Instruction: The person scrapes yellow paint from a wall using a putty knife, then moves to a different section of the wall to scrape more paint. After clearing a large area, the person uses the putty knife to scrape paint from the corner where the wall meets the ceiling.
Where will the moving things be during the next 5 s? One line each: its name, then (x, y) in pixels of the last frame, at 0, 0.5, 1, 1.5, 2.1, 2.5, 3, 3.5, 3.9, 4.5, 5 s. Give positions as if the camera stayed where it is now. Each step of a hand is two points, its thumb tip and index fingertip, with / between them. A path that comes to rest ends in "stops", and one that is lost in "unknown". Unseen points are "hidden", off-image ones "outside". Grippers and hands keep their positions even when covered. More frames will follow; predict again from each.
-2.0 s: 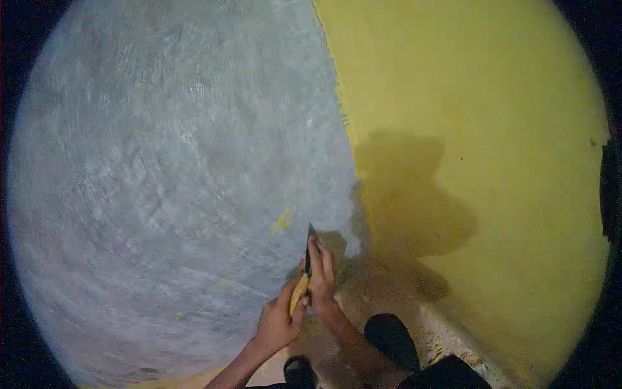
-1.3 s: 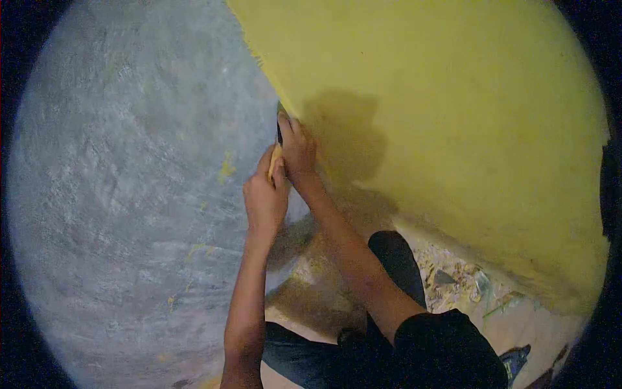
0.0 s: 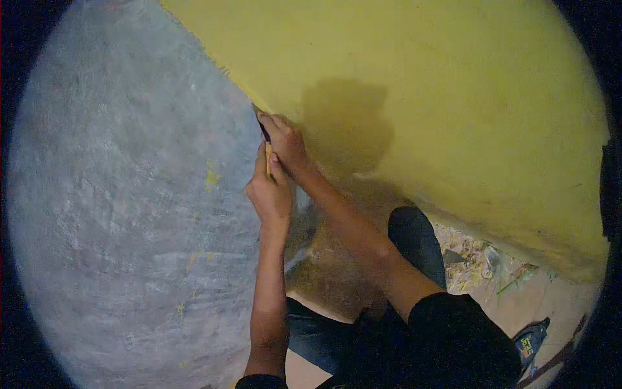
left hand: (273, 155)/(265, 148) (277, 156)/(269, 147) (271, 154)/(265, 145) (277, 157)/(270, 147) (278, 159)/(271, 152) (277, 159)/(272, 152) (273, 154)/(268, 147) (264, 153)/(259, 146) (269, 151)/(262, 144) (279, 144)/(270, 136) (275, 145)/(265, 137)
right hand: (266, 133)/(261, 114) (270, 131)/(266, 112) (269, 133)/(266, 114) (271, 137)/(267, 117) (274, 140)/(271, 121) (275, 135)/(273, 115) (273, 134)/(270, 111) (267, 142)/(265, 121) stops

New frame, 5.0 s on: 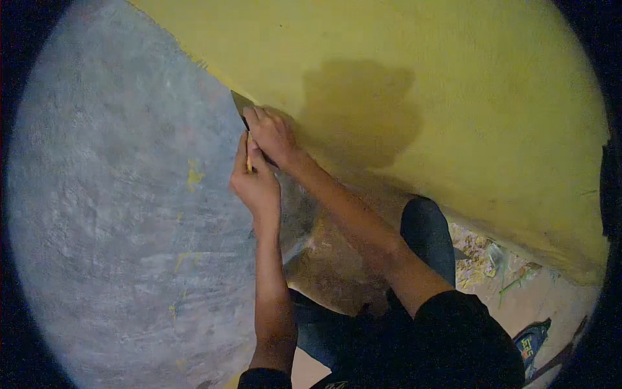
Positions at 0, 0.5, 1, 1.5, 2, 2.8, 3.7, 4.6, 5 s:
yellow-handled putty knife: (247, 130) (237, 125) (227, 122) (207, 108) (208, 105) (200, 102) (190, 92) (193, 95) (195, 97)
left hand: (253, 143)/(244, 134) (241, 140)/(237, 133) (229, 134)/(224, 126) (207, 121)/(205, 114) (205, 115)/(206, 112) (193, 112)/(194, 109) (180, 102)/(184, 99) (183, 104)/(187, 100) (184, 108)/(189, 102)
right hand: (249, 129)/(250, 119) (243, 124)/(245, 115) (232, 123)/(235, 112) (214, 109)/(220, 97) (216, 107)/(222, 96) (205, 105)/(215, 96) (200, 93)/(208, 86) (201, 101)/(211, 93) (200, 98)/(210, 91)

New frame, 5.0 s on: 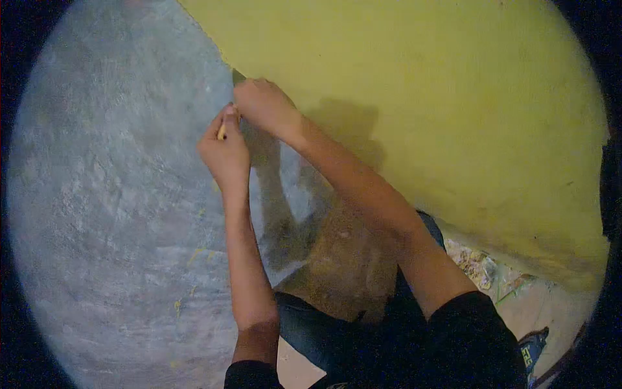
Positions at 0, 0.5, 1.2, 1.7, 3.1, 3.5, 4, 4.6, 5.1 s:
yellow-handled putty knife: (234, 104) (232, 103) (219, 95) (221, 90) (259, 143) (270, 138) (274, 144) stops
left hand: (228, 110)/(229, 107) (228, 109)/(228, 107) (212, 100)/(213, 99) (211, 96)/(212, 97) (264, 146)/(258, 143) (274, 148)/(270, 142) (277, 153)/(271, 147) stops
right hand: (237, 106)/(245, 101) (237, 105)/(246, 102) (224, 99)/(233, 96) (225, 91)/(232, 87) (263, 139)/(265, 116) (270, 141)/(273, 116) (277, 147)/(278, 120) (278, 142)/(279, 123) (277, 145)/(282, 130)

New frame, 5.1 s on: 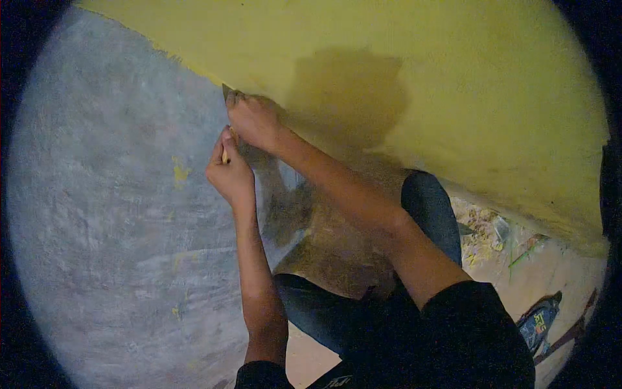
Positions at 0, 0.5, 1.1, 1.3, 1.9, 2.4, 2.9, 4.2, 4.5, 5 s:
yellow-handled putty knife: (229, 124) (225, 120) (221, 122) (232, 126) (249, 146) (257, 149) (259, 144) stops
left hand: (228, 136)/(227, 132) (223, 126)/(222, 123) (220, 133)/(220, 132) (231, 134)/(230, 130) (251, 159)/(246, 153) (264, 151)/(259, 145) stops
right hand: (235, 123)/(238, 105) (230, 119)/(232, 102) (229, 126)/(232, 109) (237, 123)/(239, 103) (250, 151)/(248, 127) (259, 140)/(257, 125) (258, 139)/(257, 124) (260, 140)/(262, 119) (259, 146)/(262, 125) (261, 145)/(267, 135)

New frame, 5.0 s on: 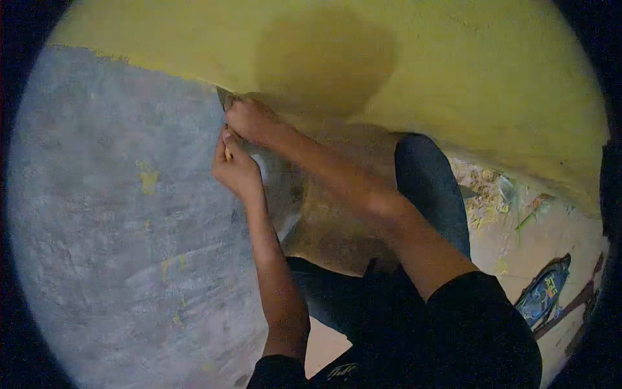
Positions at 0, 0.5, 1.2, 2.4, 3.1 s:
yellow-handled putty knife: (226, 124) (227, 123) (230, 134) (233, 124) (318, 200)
left hand: (229, 135)/(227, 132) (229, 136)/(228, 129) (234, 138)/(231, 134) (236, 134)/(233, 130) (314, 216)/(308, 204)
right hand: (231, 129)/(236, 117) (231, 131)/(231, 108) (235, 135)/(241, 120) (233, 134)/(240, 119) (317, 194)/(316, 186)

